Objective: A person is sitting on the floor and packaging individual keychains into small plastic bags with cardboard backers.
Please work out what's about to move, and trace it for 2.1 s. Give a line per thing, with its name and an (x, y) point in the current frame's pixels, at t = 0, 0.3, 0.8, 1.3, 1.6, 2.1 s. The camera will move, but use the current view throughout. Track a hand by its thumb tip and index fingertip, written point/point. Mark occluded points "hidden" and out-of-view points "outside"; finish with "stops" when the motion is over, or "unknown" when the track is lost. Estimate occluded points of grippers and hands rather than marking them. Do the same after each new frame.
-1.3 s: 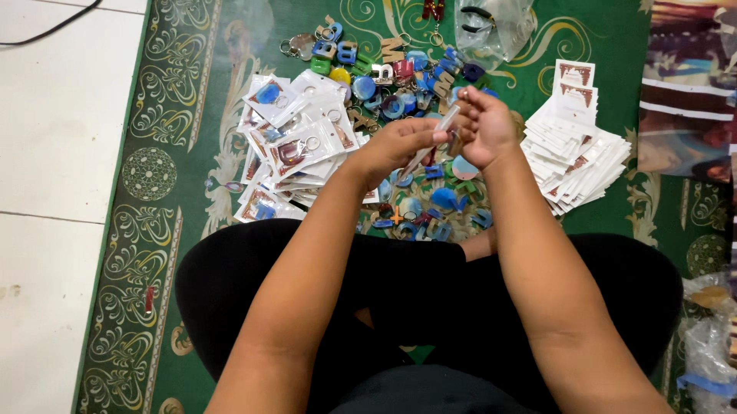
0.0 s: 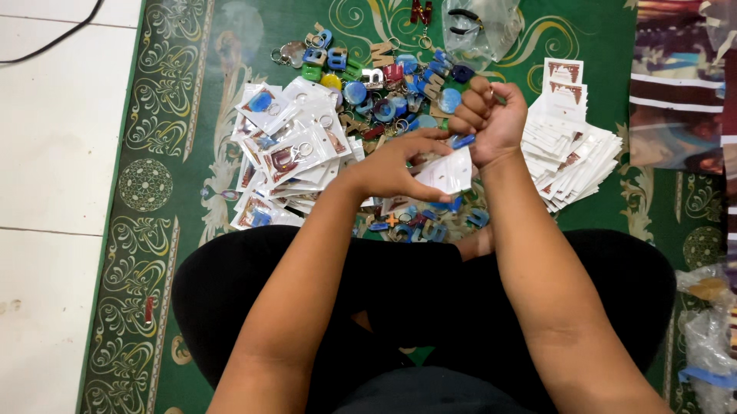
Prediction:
small plastic bag with white card backer: (446, 174) (452, 176) (448, 161) (423, 149) (435, 153) (429, 153)
blue and tan letter keychain: (463, 140) (461, 140) (449, 125) (418, 114) (443, 109) (477, 139)
left hand: (447, 200)/(452, 151) (452, 204)/(456, 155) (448, 190)/(457, 150) (430, 176)/(419, 131) (437, 184)/(432, 136) (431, 184)/(423, 129)
right hand: (494, 82)/(491, 95) (492, 84)/(488, 105) (478, 79)/(482, 98) (423, 117)/(426, 106) (428, 118)/(435, 112) (484, 132)/(496, 114)

